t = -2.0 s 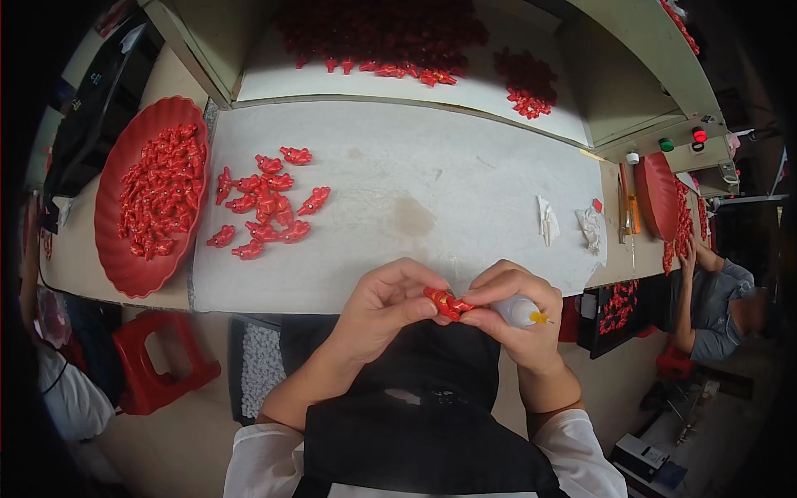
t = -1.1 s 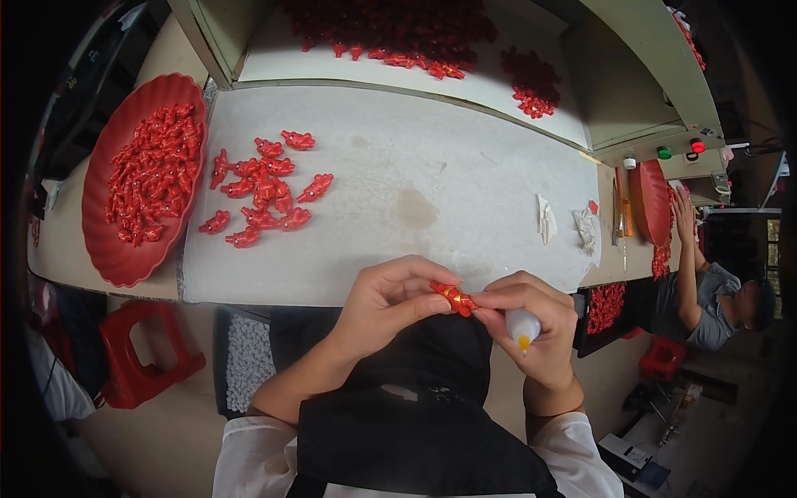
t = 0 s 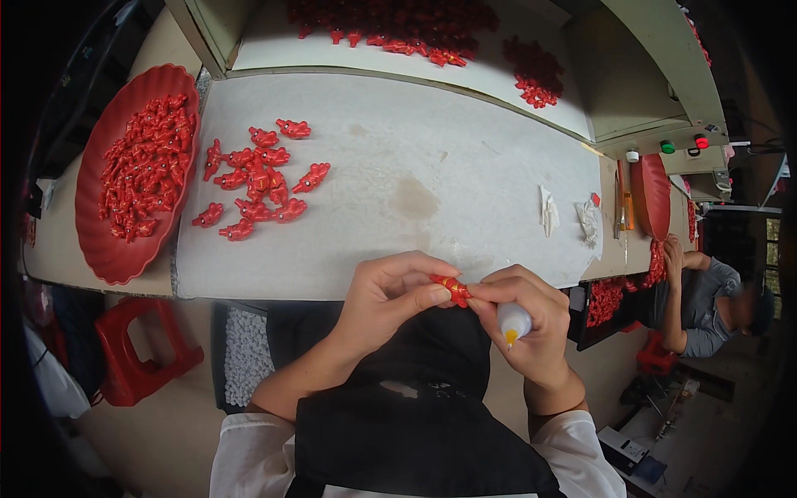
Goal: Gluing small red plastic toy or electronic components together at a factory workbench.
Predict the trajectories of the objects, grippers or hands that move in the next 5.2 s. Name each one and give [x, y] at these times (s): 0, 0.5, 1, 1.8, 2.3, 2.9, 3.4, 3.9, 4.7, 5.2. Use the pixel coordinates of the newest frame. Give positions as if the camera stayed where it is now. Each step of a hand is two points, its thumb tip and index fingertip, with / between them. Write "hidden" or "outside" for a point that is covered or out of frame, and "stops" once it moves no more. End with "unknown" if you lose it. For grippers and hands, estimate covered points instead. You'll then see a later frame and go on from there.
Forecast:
translucent glue bottle with yellow nozzle: [513, 321] [515, 328] [512, 329] [507, 330] [482, 355] [500, 316] [493, 296] [508, 289] [521, 279] [518, 281]
small red plastic toy figure: [451, 290] [452, 296] [450, 297] [450, 290] [452, 282] [438, 287] [423, 267] hidden hidden [302, 177]
small red plastic toy figure: hidden hidden hidden hidden hidden hidden hidden hidden [483, 34] [424, 243]
left hand: [443, 292]/[454, 272] [445, 298]/[456, 280] [443, 299]/[454, 282] [442, 293]/[454, 278] [434, 289]/[448, 269] [433, 296]/[440, 273] [417, 276]/[418, 256] [314, 151]/[314, 139] [483, 44]/[494, 36] [410, 250]/[428, 224]

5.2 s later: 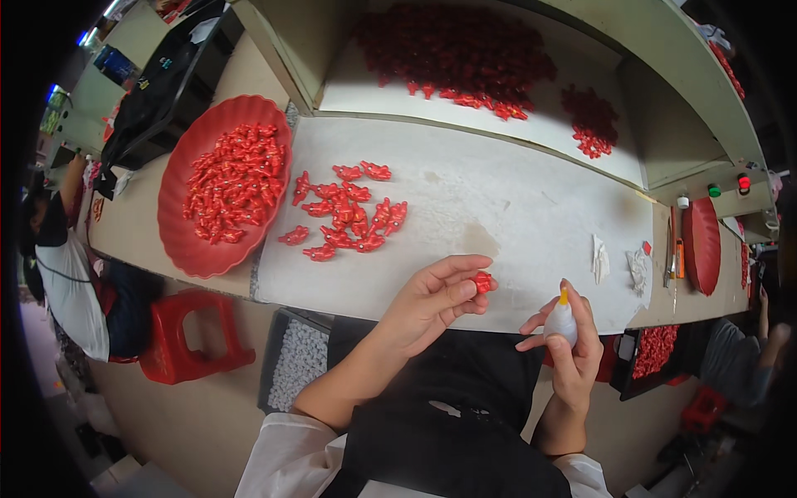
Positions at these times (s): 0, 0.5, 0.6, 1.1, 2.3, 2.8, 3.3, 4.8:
translucent glue bottle with yellow nozzle: [560, 322] [588, 346] [593, 350] [595, 358] [541, 387] [544, 385] [541, 386] [583, 102]
small red plastic toy figure: [482, 283] [488, 306] [491, 304] [487, 315] [488, 327] [488, 327] [485, 327] [483, 291]
left hand: [469, 287]/[487, 266] [473, 304]/[490, 288] [468, 303]/[487, 289] [470, 301]/[492, 293] [470, 310]/[492, 314] [471, 309]/[492, 312] [469, 310]/[490, 312] [462, 292]/[476, 274]
right hand: [549, 334]/[567, 286] [573, 364]/[605, 332] [578, 372]/[610, 338] [581, 383]/[613, 347] [503, 410]/[555, 383] [504, 407]/[559, 381] [505, 410]/[555, 381] [579, 111]/[579, 93]

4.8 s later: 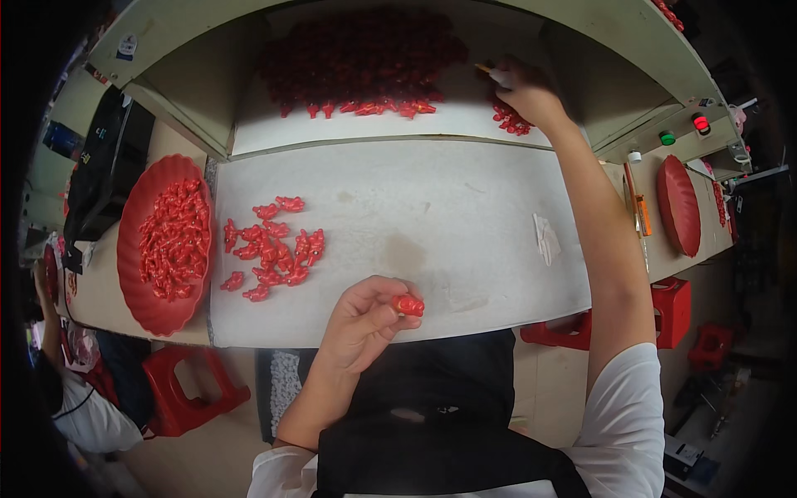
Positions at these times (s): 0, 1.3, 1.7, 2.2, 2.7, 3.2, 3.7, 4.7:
translucent glue bottle with yellow nozzle: [502, 77] [487, 365] [488, 376] [503, 366] [491, 369] [489, 364] [481, 382] [480, 371]
small red plastic toy figure: [407, 305] [422, 328] [425, 331] [430, 338] [431, 336] [431, 336] [426, 333] [429, 324]
left hand: [386, 310]/[397, 290] [415, 332]/[422, 313] [420, 335]/[425, 316] [422, 343]/[427, 324] [423, 339]/[431, 322] [426, 339]/[432, 322] [418, 336]/[424, 313] [423, 332]/[427, 308]
right hand: [499, 87]/[496, 69] [448, 339]/[446, 325] [459, 343]/[449, 332] [462, 350]/[453, 337] [464, 354]/[447, 335] [461, 353]/[447, 335] [457, 352]/[442, 337] [456, 344]/[447, 329]

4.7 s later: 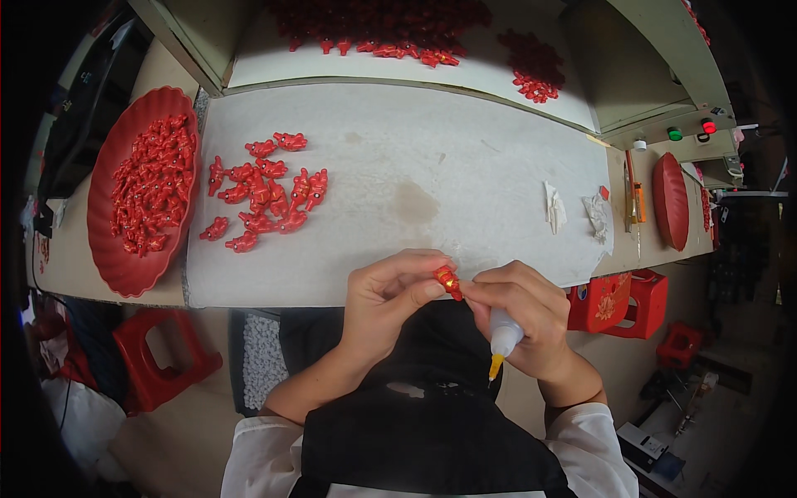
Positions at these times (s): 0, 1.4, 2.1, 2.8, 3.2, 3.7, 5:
translucent glue bottle with yellow nozzle: [503, 334] [506, 325] [501, 284] [513, 281] [526, 275] [526, 272] [555, 311]
small red plastic toy figure: [447, 280] [455, 273] [441, 277] hidden hidden hidden [301, 220]
small red plastic toy figure: hidden hidden hidden hidden hidden [452, 53] [449, 274]
left hand: [437, 289]/[444, 262] [433, 280]/[436, 259] [444, 288]/[443, 267] [348, 180]/[370, 149] [453, 30]/[447, 22] [441, 47]/[447, 41] [435, 276]/[453, 258]
right hand: [473, 304]/[472, 284] [467, 290]/[473, 277] [460, 281]/[463, 270] [482, 279]/[484, 255] [508, 286]/[526, 243] [512, 284]/[523, 249] [534, 338]/[567, 295]

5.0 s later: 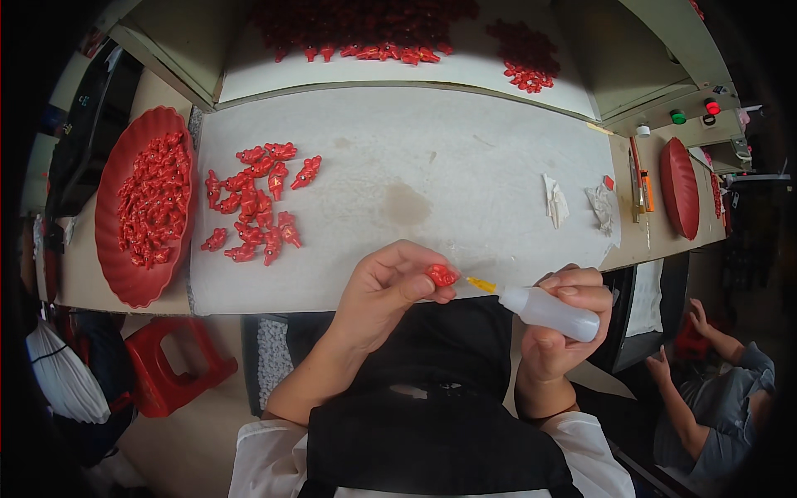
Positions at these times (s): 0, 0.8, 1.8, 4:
translucent glue bottle with yellow nozzle: [549, 312] [514, 342] [511, 345] [550, 125]
small red plastic toy figure: [441, 275] [432, 291] [431, 291] [410, 280]
left hand: [426, 278]/[444, 259] [409, 280]/[430, 272] [411, 281]/[431, 274] [385, 275]/[404, 257]
right hand: [527, 341]/[563, 295] [473, 362]/[523, 329] [470, 367]/[522, 333] [527, 138]/[541, 118]

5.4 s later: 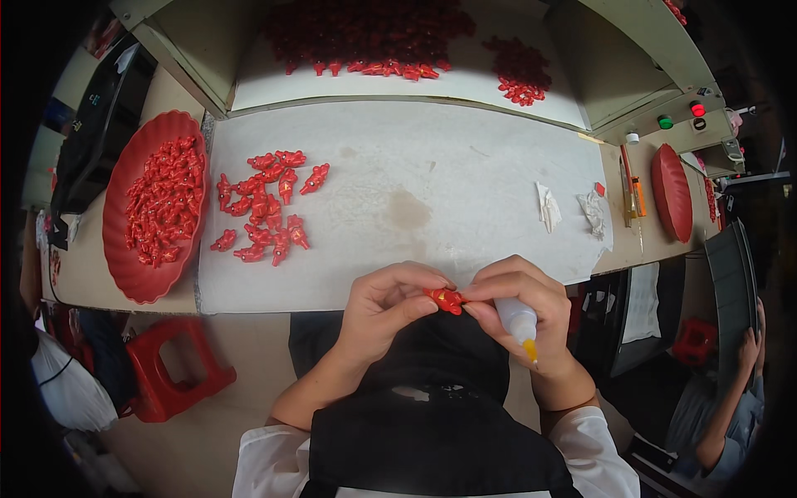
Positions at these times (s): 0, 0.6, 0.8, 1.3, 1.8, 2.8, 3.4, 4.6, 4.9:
translucent glue bottle with yellow nozzle: [518, 321] [516, 323] [519, 315] [517, 332] [514, 331] [502, 337] [496, 342] [471, 357] [505, 317]
small red plastic toy figure: [446, 300] [449, 299] [452, 299] [452, 299] [452, 297] [442, 299] [438, 300] [435, 281] [441, 291]
left hand: [431, 305]/[439, 285] [436, 304]/[447, 284] [438, 304]/[447, 283] [441, 304]/[448, 282] [442, 301]/[450, 282] [432, 303]/[439, 283] [427, 304]/[435, 285] [423, 293]/[432, 260] [429, 300]/[428, 289]
right hand: [469, 308]/[469, 289] [469, 309]/[469, 290] [472, 306]/[471, 288] [474, 313]/[471, 293] [475, 311]/[473, 291] [463, 318]/[460, 294] [463, 320]/[458, 296] [455, 309]/[456, 300] [459, 305]/[462, 285]

